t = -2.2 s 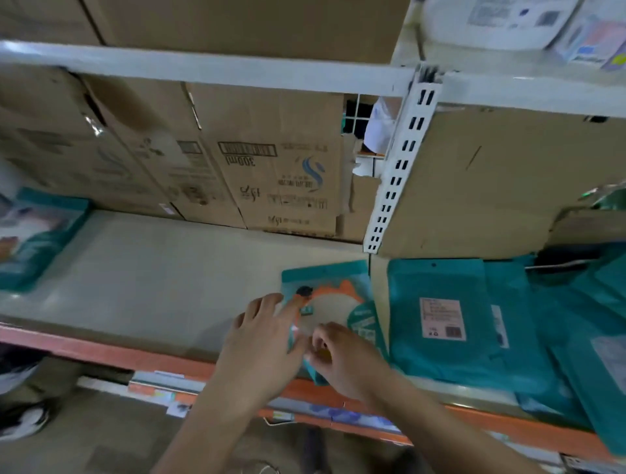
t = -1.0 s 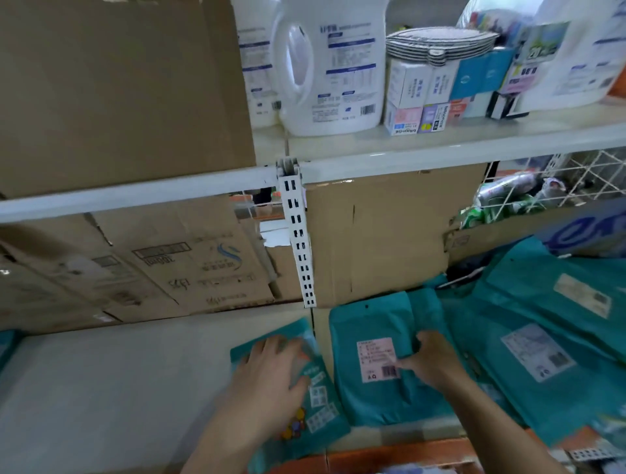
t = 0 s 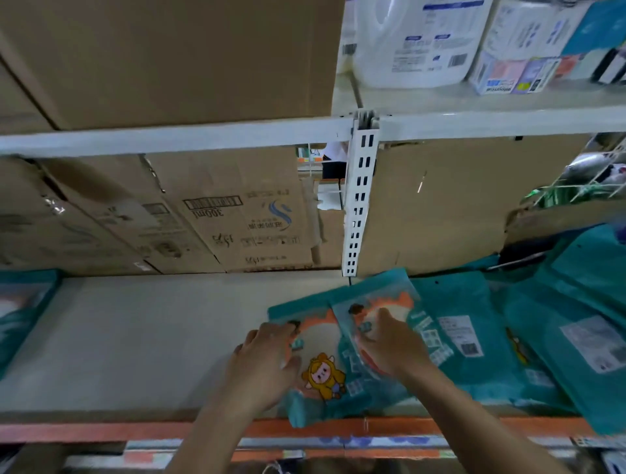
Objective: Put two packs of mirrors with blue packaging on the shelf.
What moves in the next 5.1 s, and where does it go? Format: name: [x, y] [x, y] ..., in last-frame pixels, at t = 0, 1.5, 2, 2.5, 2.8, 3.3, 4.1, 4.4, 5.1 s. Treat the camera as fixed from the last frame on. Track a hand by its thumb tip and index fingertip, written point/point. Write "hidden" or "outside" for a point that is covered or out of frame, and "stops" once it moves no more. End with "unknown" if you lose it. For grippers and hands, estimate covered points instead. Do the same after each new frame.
teal pack with orange mirror: [321, 358] [319, 338] [320, 296] [336, 300] [306, 318] outside outside outside outside
teal pack with orange mirror: [393, 332] [390, 340] [487, 300] [559, 296] [484, 306] [138, 393] outside outside outside
left hand: [298, 353]/[300, 324] [333, 336]/[318, 320] [282, 279]/[280, 263] [290, 283]/[283, 263] [258, 309]/[256, 291] outside outside outside outside
right hand: [355, 326]/[374, 318] [406, 329]/[406, 334] [512, 279]/[494, 275] [544, 279]/[529, 257] [483, 290]/[468, 274] [238, 349]/[248, 327] [36, 310]/[49, 298] outside/[14, 284] outside

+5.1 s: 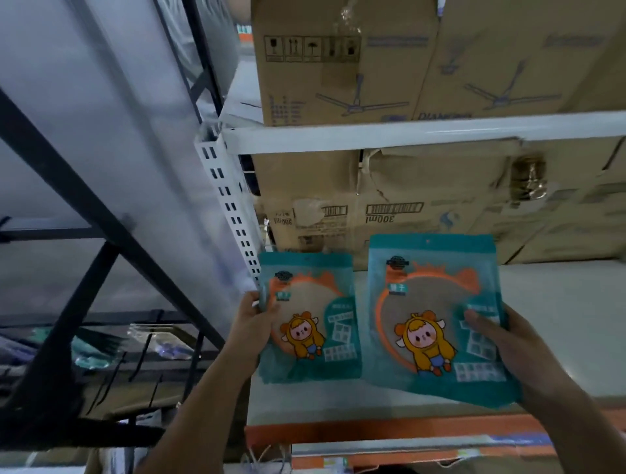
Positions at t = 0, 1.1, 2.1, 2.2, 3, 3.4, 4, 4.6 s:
teal pack with orange mirror: [309, 317] [317, 316] [273, 319] [273, 319] hidden hidden hidden hidden
teal pack with orange mirror: [437, 317] [464, 332] [349, 310] [335, 313] [317, 315] [317, 316] [314, 304] [314, 304]
left hand: [279, 305]/[274, 300] [285, 310]/[281, 307] [259, 321]/[247, 298] [257, 332]/[246, 306] [263, 354]/[253, 321] [261, 357]/[254, 321] [280, 308]/[282, 270] outside/[355, 410]
right hand: [467, 316]/[461, 306] [492, 327]/[483, 320] [371, 304]/[365, 298] [355, 306]/[350, 301] [338, 309]/[350, 315] [335, 309]/[351, 318] [371, 302]/[385, 285] outside/[504, 380]

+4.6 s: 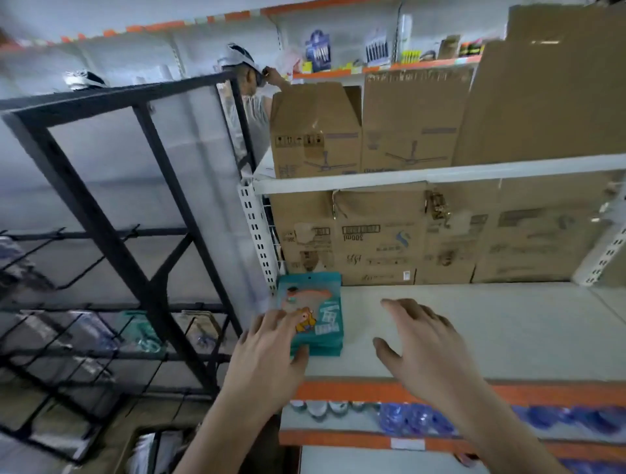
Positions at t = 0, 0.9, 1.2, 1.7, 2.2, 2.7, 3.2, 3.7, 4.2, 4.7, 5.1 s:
left hand: [307, 344]/[304, 311] [317, 396]/[319, 347] [425, 404]/[430, 356] outside outside outside outside outside outside outside outside
right hand: [373, 334]/[381, 293] [383, 428]/[405, 376] [505, 452]/[529, 406] outside outside outside outside outside outside outside outside

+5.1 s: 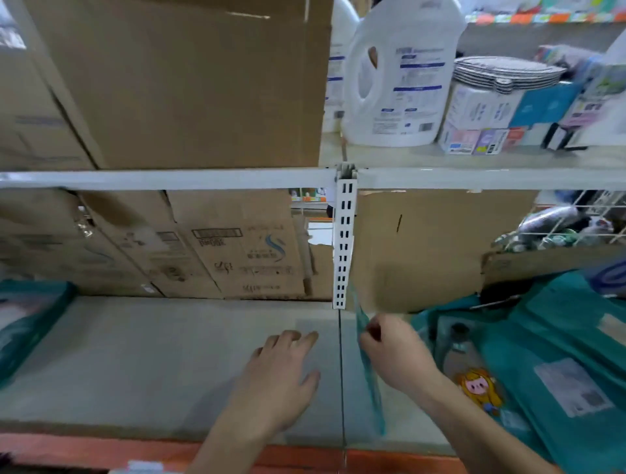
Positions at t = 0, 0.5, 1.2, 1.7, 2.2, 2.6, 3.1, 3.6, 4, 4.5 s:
teal pack with blue-grey mirror: [369, 364] [294, 379] [299, 378] [335, 367] [335, 367] [335, 367] [313, 381] [299, 378] [299, 378] [286, 377]
teal pack with yellow mirror: [592, 323] [592, 323] [592, 323] [592, 323] [590, 338] [569, 320] [381, 349] [381, 369] [378, 370] [366, 372]
left hand: [318, 362]/[316, 322] [224, 393]/[224, 354] [353, 374]/[356, 337] [497, 385]/[497, 345] [507, 385]/[496, 344] [445, 363]/[437, 325] [331, 362]/[326, 331] [297, 378]/[293, 354] [294, 380]/[284, 364] [282, 379]/[252, 355]
right hand: [364, 335]/[374, 347] [251, 381]/[252, 380] [426, 365]/[427, 366] [604, 382]/[618, 351] [587, 385]/[592, 382] [588, 364]/[583, 351] [414, 320]/[407, 327] [425, 361]/[429, 363] [404, 369]/[427, 360] [368, 374]/[407, 364]

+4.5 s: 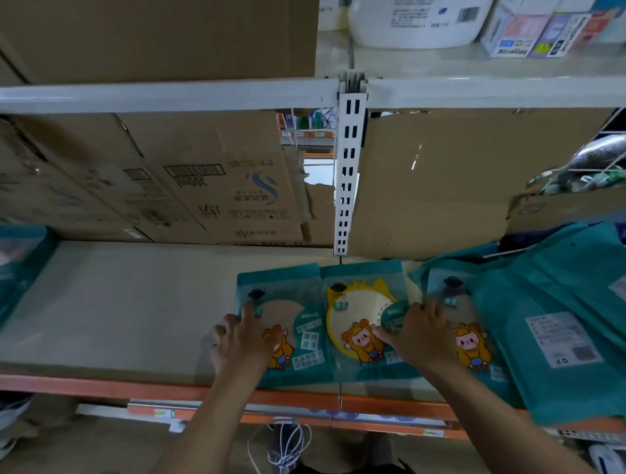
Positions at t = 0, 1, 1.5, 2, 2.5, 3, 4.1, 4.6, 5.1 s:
teal pack with blue-grey mirror: [284, 326] [246, 322] [205, 316] [180, 331] outside outside outside outside outside
teal pack with yellow mirror: [369, 321] [365, 331] [358, 312] [344, 317] [112, 350] outside outside outside outside
left hand: [280, 328]/[248, 303] [236, 329]/[230, 298] [177, 328]/[174, 294] [142, 349]/[134, 309] outside outside outside outside outside
right hand: [370, 325]/[412, 314] [384, 339]/[385, 333] [386, 313]/[385, 308] [375, 318]/[373, 301] [127, 349]/[136, 323] outside outside outside outside

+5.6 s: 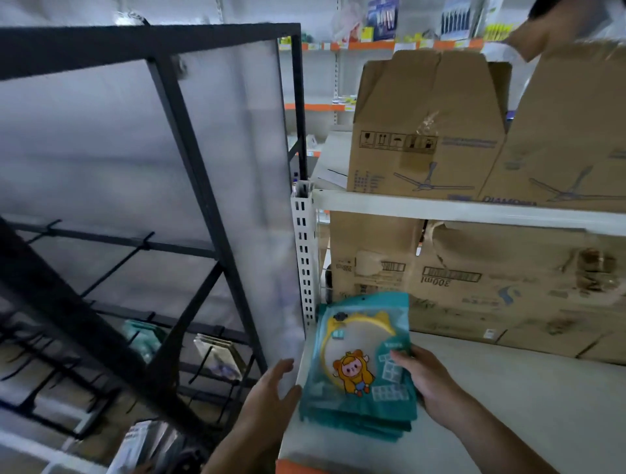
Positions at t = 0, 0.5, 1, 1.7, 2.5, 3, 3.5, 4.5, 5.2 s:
teal pack with yellow mirror: [362, 357] [356, 363] [354, 366] [358, 379] [358, 379] [358, 379] hidden hidden hidden
left hand: [299, 385]/[293, 359] [309, 405]/[308, 371] [315, 422]/[312, 371] outside outside unknown
right hand: [392, 357]/[386, 357] [386, 355]/[397, 366] [386, 382]/[414, 371] outside unknown

